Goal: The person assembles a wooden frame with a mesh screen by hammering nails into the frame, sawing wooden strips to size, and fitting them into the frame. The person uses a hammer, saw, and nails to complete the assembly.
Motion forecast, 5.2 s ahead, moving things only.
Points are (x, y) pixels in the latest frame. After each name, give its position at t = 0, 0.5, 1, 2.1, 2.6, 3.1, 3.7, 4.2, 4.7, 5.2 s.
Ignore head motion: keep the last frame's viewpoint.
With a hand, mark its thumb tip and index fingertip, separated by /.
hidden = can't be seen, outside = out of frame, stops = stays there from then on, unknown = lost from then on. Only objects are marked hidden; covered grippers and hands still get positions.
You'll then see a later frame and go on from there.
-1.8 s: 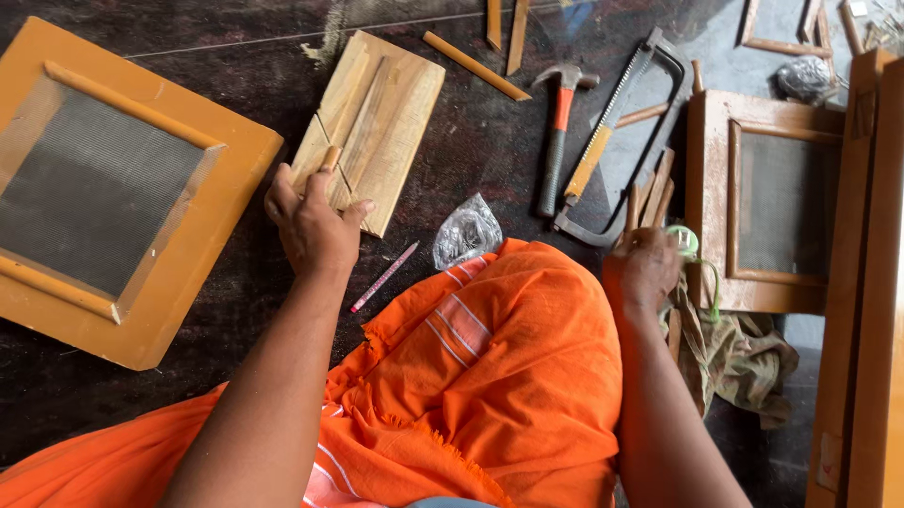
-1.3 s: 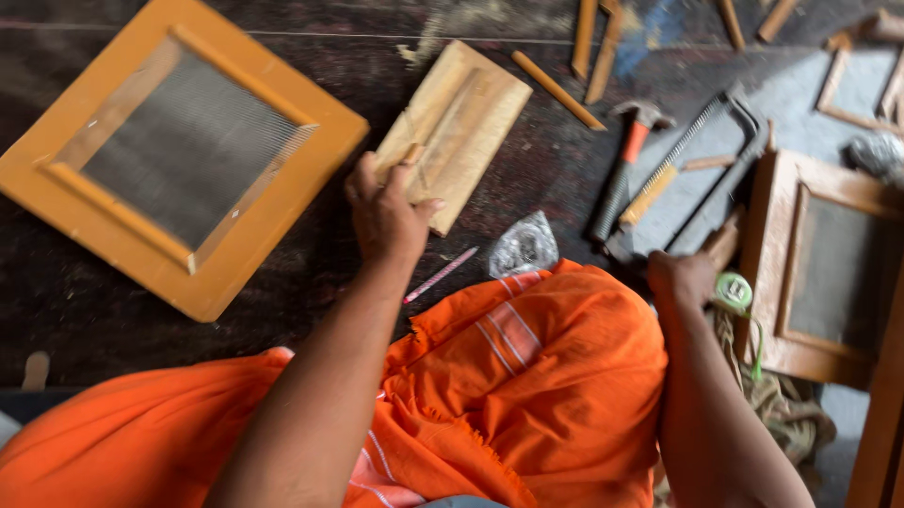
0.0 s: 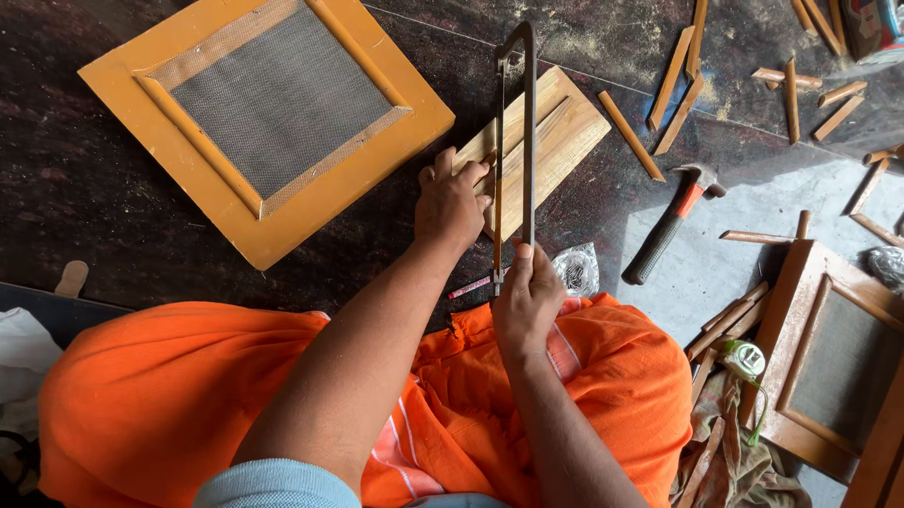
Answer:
hacksaw: (514, 155) (517, 151) (513, 153) (512, 156) (514, 116) (507, 118) (511, 157) (504, 111) (505, 141) (510, 161)
grooved wooden miter block: (530, 148) (529, 149) (529, 146) (532, 139) (535, 127) (528, 138) (531, 126) (528, 112) stops
left hand: (485, 199)/(481, 166) (488, 201)/(484, 162) (485, 197)/(482, 159) (486, 193)/(484, 158) (484, 188)/(485, 151) (483, 188)/(481, 151) (482, 182)/(481, 148) (479, 177)/(477, 139) stops
right hand: (526, 245)/(507, 250) (524, 241)/(509, 248) (525, 244)/(511, 254) (525, 227)/(515, 240) (525, 217)/(519, 224) (521, 216)/(515, 221) (520, 228)/(511, 241) (516, 218)/(510, 218) (526, 222)/(519, 217) (522, 213)/(518, 227)

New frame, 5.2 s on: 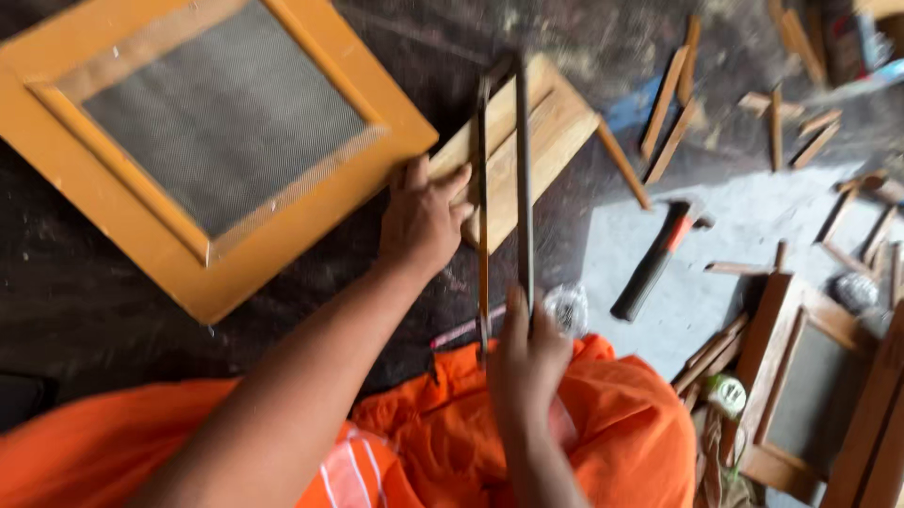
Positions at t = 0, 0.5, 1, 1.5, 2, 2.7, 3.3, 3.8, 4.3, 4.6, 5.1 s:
hacksaw: (504, 205) (507, 131) (532, 123) (728, 268) (693, 311) (666, 316) stops
short mitered wooden strip: hidden hidden hidden (436, 219) (374, 180) (226, 152) (283, 178) (326, 220) (254, 153) (264, 170) (255, 179)
grooved wooden miter block: (514, 148) (518, 141) (525, 162) (495, 205) stops
left hand: (465, 205)/(464, 164) (463, 208)/(468, 172) (467, 213)/(477, 169) (434, 255)/(440, 207) (373, 204)/(364, 144) (228, 144)/(240, 143) (282, 192)/(254, 175) (295, 225)/(297, 196) (273, 189)/(242, 145) (269, 197)/(247, 151) (257, 200)/(239, 169)
right hand: (516, 262)/(508, 274) (513, 222)/(514, 236) (535, 210)/(531, 220) (727, 317)/(709, 310) (695, 348)/(682, 340) (591, 314)/(585, 304) (510, 310)/(509, 306) (507, 312)/(503, 314) stops

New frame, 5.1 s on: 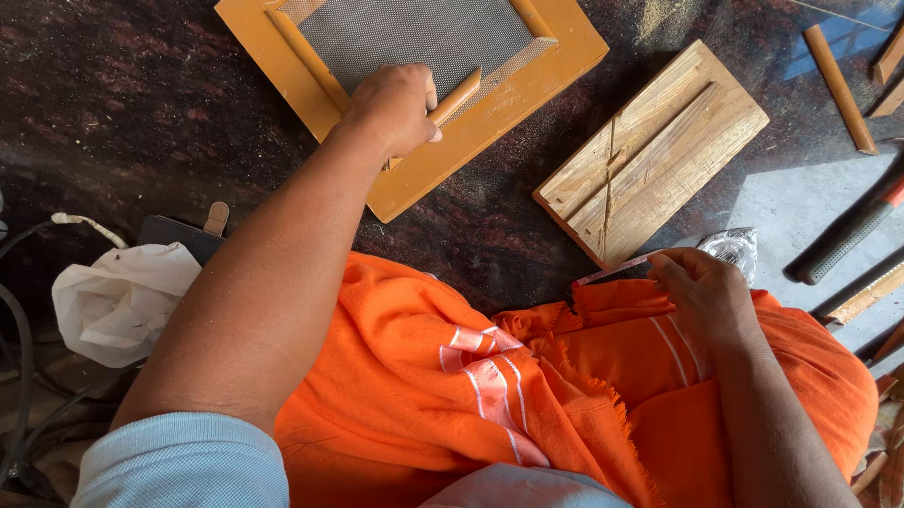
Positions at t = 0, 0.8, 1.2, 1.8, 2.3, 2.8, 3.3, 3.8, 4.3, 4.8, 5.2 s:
orange wooden frame with mesh screen: (414, 31) (414, 31) (403, 44) (412, 52) (430, 64) stops
short mitered wooden strip: (436, 117) (432, 114) (428, 130) (408, 144) (396, 157) (403, 154) (434, 137) (437, 158) stops
small nail: hidden hidden hidden hidden hidden hidden hidden hidden hidden (770, 205) (719, 260)
left hand: (437, 135)/(425, 108) (431, 137)/(419, 109) (426, 147)/(417, 122) (399, 165)/(396, 141) (395, 173)/(390, 146) (394, 170)/(388, 144) (397, 167)/(387, 134) (422, 173)/(405, 124) (571, 299)/(558, 282) (622, 260)/(611, 241) (714, 268)/(717, 255)
right hand: (658, 258)/(654, 263) (649, 220)/(663, 209) (542, 63)/outside (515, 132)/(534, 78) (449, 142)/(444, 124) (451, 146)/(448, 130) (634, 162)/(635, 136) (745, 233)/(738, 226) (727, 216)/(717, 215) (759, 214)/(763, 210) (728, 251)/(720, 252)

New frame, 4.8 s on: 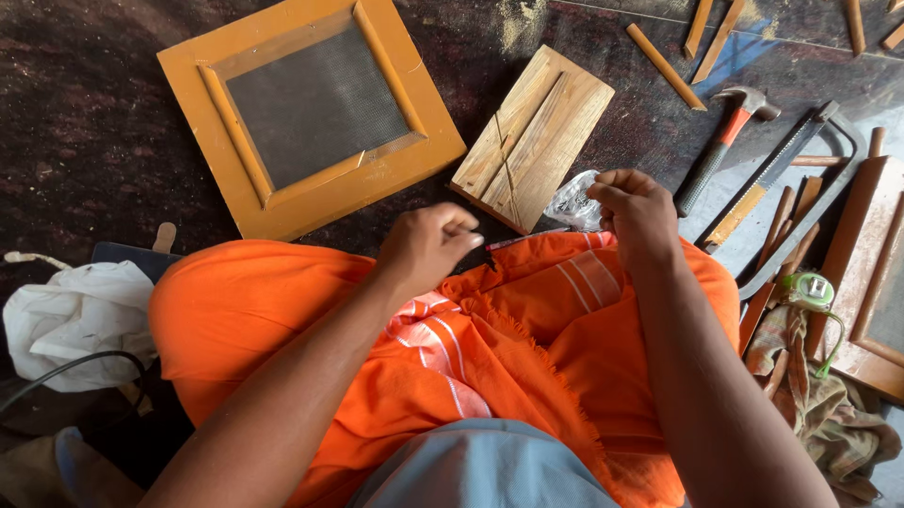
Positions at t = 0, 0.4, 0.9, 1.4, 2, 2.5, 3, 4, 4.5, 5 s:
claw hammer with orange and black handle: (719, 145) (719, 145) (738, 132) (586, 159) (340, 201) (305, 225) (320, 222) (345, 180) (358, 186) (377, 202)
short mitered wooden strip: (316, 179) (316, 179) (316, 179) (316, 179) (314, 198) (315, 198) (313, 192) (308, 191) (305, 190) (298, 190)
small nail: (596, 181) (540, 227) (241, 139) (274, 199) (291, 206) (290, 205) (284, 198) (277, 209) stops
left hand: (477, 242)/(470, 229) (531, 232)/(531, 222) (241, 152)/(239, 139) (271, 206)/(271, 199) (291, 207)/(292, 208) (291, 205)/(289, 203) (290, 208)/(290, 205) (283, 219)/(273, 208) (277, 217)/(270, 210) (270, 218)/(263, 214)
right hand: (591, 190)/(593, 186) (551, 220)/(546, 222) (678, 177)/(700, 194) (683, 189)/(689, 214) (377, 262)/(379, 238) (361, 270)/(337, 225) (379, 273)/(352, 229) (375, 234)/(384, 223) (386, 238)/(395, 226) (400, 251)/(409, 236)

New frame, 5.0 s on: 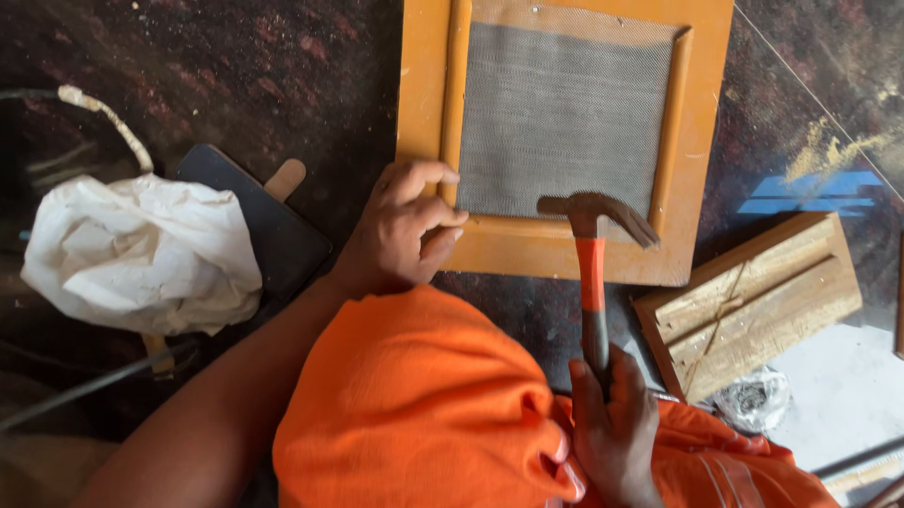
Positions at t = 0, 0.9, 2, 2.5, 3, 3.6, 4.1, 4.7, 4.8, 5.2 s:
claw hammer with orange and black handle: (592, 294) (587, 300) (584, 304) (570, 313) (570, 307) (580, 326) (618, 351) (531, 303) (571, 308) (580, 322)
short mitered wooden strip: (520, 226) (514, 216) (501, 215) (493, 219) (492, 217) (491, 235) (502, 248) (481, 253) (494, 254) (499, 254)
left hand: (457, 231)/(453, 223) (454, 229)/(452, 220) (446, 230)/(448, 220) (445, 234)/(448, 221) (446, 229)/(443, 223) (445, 233)/(438, 232) (448, 233)/(434, 234) (438, 232)/(433, 197) stops
right hand: (579, 363)/(593, 346) (571, 363)/(581, 343) (570, 369)/(579, 349) (563, 380)/(576, 358) (563, 375)/(576, 353) (577, 393)/(599, 351) (552, 399)/(570, 351) (541, 380)/(555, 337) (564, 386)/(582, 344) (550, 392)/(570, 360)

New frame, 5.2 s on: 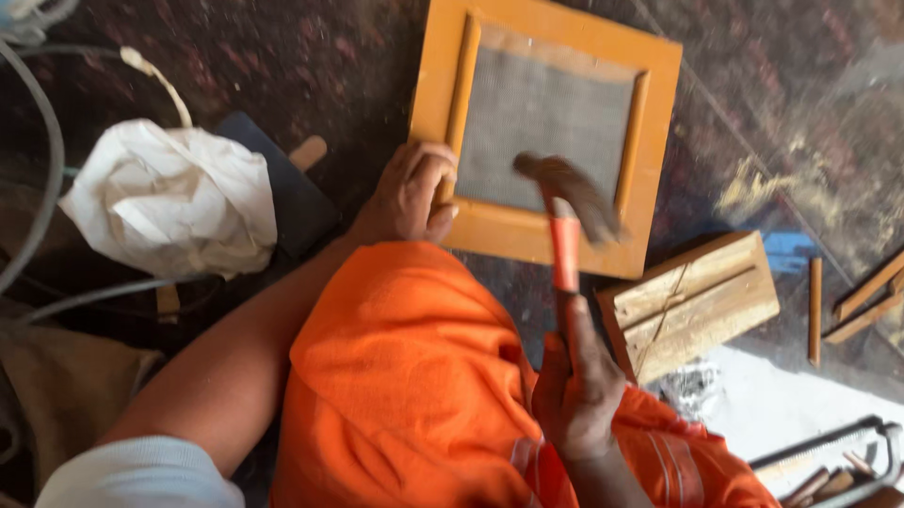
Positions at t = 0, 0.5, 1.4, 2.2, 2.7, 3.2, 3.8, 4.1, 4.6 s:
claw hammer with orange and black handle: (566, 271) (514, 295) (818, 451) (830, 448) (774, 440) (803, 458) (660, 381) (643, 332) (592, 294)
short mitered wooden strip: (504, 214) (506, 236) (549, 269) stops
small nail: hidden hidden hidden hidden (584, 302) (657, 206) (540, 213) (535, 214) (529, 208)
left hand: (447, 210)/(445, 180) (445, 222)/(443, 186) (673, 386)/(671, 386) (696, 385)/(689, 378) (584, 306)/(585, 296) (651, 220)/(650, 209) (533, 213)/(531, 212) (530, 213)/(531, 213) (523, 212)/(524, 207)
right hand: (540, 335)/(560, 297) (529, 352)/(544, 305) (785, 480)/(809, 454) (800, 484)/(814, 450) (748, 470)/(769, 442) outside/(794, 464) (633, 449)/(661, 396) (613, 403)/(648, 353) (583, 368)/(610, 317)

